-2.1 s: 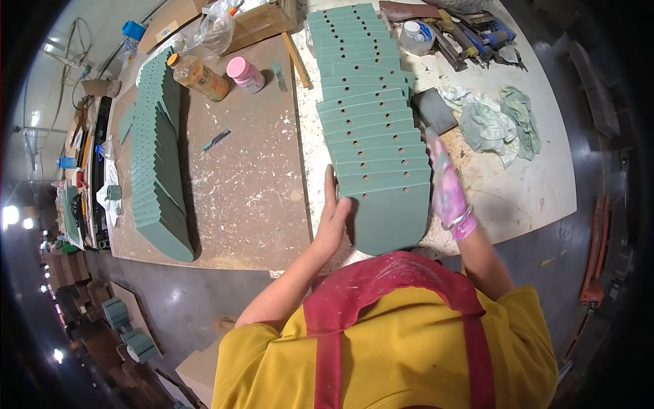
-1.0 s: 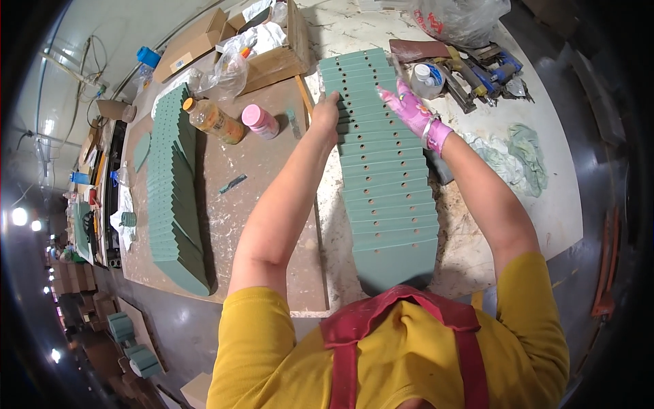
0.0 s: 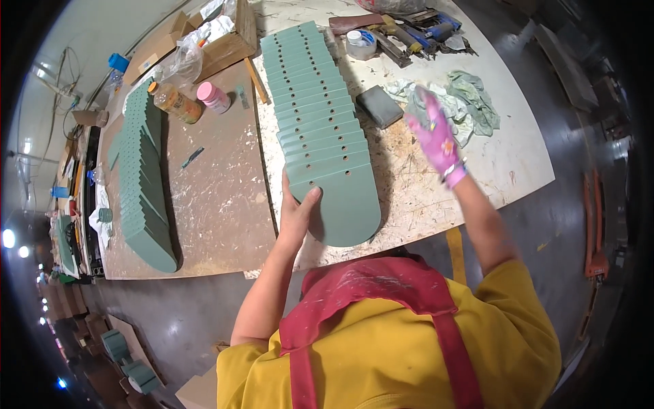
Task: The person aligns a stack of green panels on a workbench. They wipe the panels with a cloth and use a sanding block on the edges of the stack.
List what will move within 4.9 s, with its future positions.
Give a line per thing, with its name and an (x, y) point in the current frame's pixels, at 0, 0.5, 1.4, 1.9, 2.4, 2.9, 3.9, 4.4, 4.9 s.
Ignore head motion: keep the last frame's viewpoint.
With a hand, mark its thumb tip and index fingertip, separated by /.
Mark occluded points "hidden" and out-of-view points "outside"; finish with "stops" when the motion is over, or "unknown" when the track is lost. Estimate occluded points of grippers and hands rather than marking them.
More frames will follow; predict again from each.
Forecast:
stack of green panels: (319, 133) (331, 132) (330, 111) stops
stack of green panels: (143, 176) (143, 176) (143, 176) (153, 182) (162, 178) (165, 174) (163, 178) (161, 179) (178, 183)
stained white cloth: (445, 110) (450, 110) outside (242, 173) (217, 167) (226, 173) (174, 202) (177, 172) (135, 164)
gray sanding block: (379, 106) (394, 101) (281, 133) (216, 160) (173, 175) stops
left hand: (318, 190)/(294, 165) (327, 183)/(302, 158) (209, 266)/(193, 251) (167, 245)/(137, 241) (162, 241)/(150, 222) (169, 247)/(159, 221) (165, 246)/(151, 219) (159, 243)/(150, 217) (140, 181)/(141, 161)
right hand: (406, 117)/(421, 87) (400, 110)/(409, 93) outside (225, 167)/(225, 137) (208, 197)/(208, 170) (209, 185)/(204, 165) (167, 210)/(164, 190) (167, 176)/(177, 159) (146, 178)/(140, 168)

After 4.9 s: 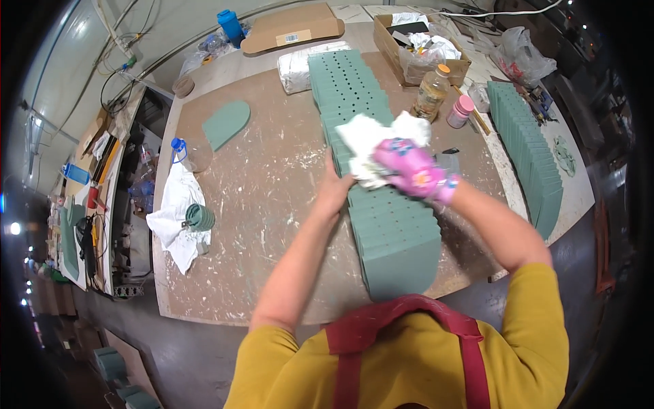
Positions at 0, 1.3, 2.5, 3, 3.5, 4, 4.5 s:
stack of green panels: (376, 189) (377, 156) (367, 155) (357, 157) (378, 197) (390, 193) (387, 193)
stained white cloth: (378, 143) (428, 143) (463, 158) stops
left hand: (367, 171)/(340, 144) (343, 118)/(326, 114) (324, 70)/(321, 76) (307, 87)/(319, 91) (319, 110)/(340, 109) (325, 115)/(337, 107) (371, 313)/(348, 276)
right hand: (395, 168)/(387, 151) (439, 144)/(441, 134) (398, 72)/(402, 58) (372, 78)/(354, 82) (392, 102)/(374, 107) (402, 96)/(395, 89) (376, 82)/(372, 96)

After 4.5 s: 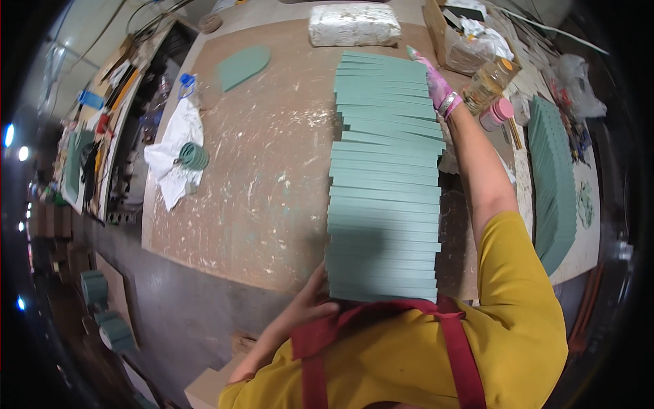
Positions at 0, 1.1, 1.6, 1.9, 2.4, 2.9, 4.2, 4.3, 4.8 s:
stack of green panels: (385, 179) (364, 180) (367, 166) (375, 157) (372, 158) (378, 150) (379, 135) (374, 133) (375, 124)
left hand: (335, 300)/(324, 254) (252, 221)/(280, 198) (283, 93)/(299, 96) (344, 66)/(357, 71) (297, 75)/(301, 90) (337, 39)/(341, 56) (327, 39)/(334, 33) (328, 44)/(333, 40) (320, 45)/(337, 49)

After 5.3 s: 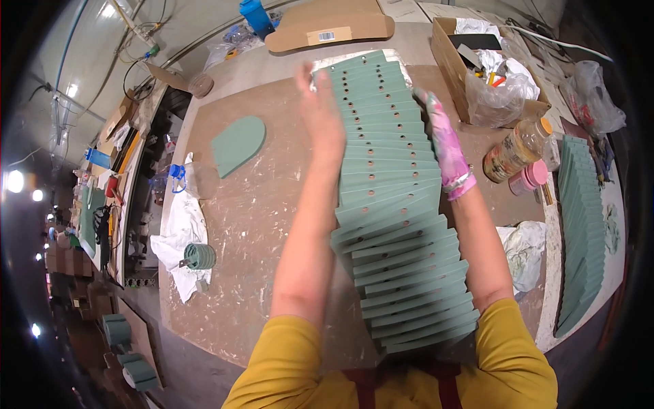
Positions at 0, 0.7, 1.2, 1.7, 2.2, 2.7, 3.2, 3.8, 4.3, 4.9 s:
stack of green panels: (396, 204) (401, 232) (398, 249) (393, 226) (396, 218) (395, 207) (391, 203) (392, 209) (391, 208) (392, 239)
left hand: (316, 71)/(298, 63) (339, 275)/(333, 250) (341, 299)/(366, 279) (336, 237)/(360, 221) (339, 261)/(347, 238) (296, 126)/(306, 126) (321, 93)/(341, 95) (323, 105)/(349, 111) (330, 132)/(362, 132) (307, 233)/(332, 212)
right hand: (432, 99)/(412, 92) (497, 266)/(470, 245) (448, 308)/(432, 295) (448, 213)/(426, 200) (464, 195)/(435, 183) (431, 96)/(423, 88) (403, 59)/(403, 51) (414, 62)/(424, 52) (420, 126)/(417, 111) (473, 232)/(448, 212)

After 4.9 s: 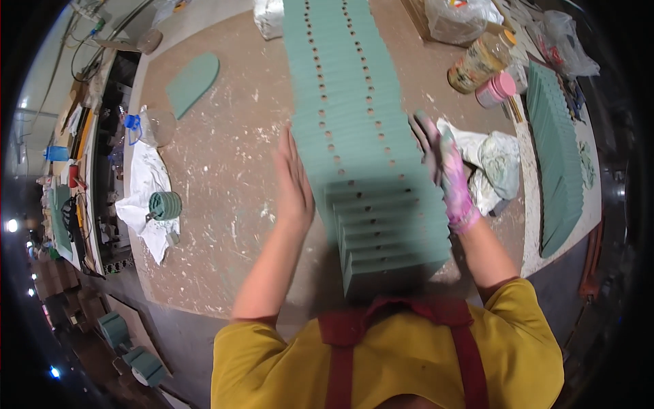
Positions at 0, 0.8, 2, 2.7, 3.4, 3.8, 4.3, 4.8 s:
stack of green panels: (363, 143) (366, 167) (359, 139) (358, 127) (354, 122) (353, 121) (360, 121) (360, 126)
left hand: (272, 145)/(295, 126) (303, 186)/(315, 159) (298, 69)/(301, 68) (307, 27)/(312, 38) outside (302, 13)/(284, 1) outside (303, 3)/outside
right hand: (448, 129)/(417, 117) (455, 135)/(427, 122) (394, 43)/(384, 44) (361, 27)/(364, 26) outside (305, 7)/outside outside outside

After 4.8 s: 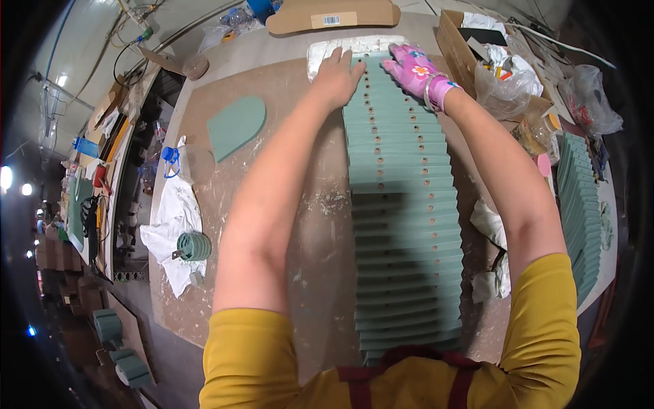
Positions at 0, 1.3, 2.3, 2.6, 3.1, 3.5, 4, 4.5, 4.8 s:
stack of green panels: (402, 199) (405, 199) (407, 199) (408, 203) (425, 196) (418, 198) (414, 194) (411, 193) (411, 204)
left hand: (360, 64)/(345, 50) (373, 69)/(368, 70) (349, 50)/(340, 68) (357, 92)/(367, 95) (356, 140)/(372, 143) (353, 70)/(351, 76) (355, 54)/(362, 67) (347, 58)/(356, 68) (323, 87)/(326, 95)
right hand: (388, 57)/(394, 42) (408, 55)/(412, 60) (393, 69)/(417, 50) (442, 108)/(425, 105) (447, 141)/(430, 140) (431, 79)/(421, 83) (426, 78)/(418, 83) (393, 68)/(419, 53) (468, 87)/(464, 67)

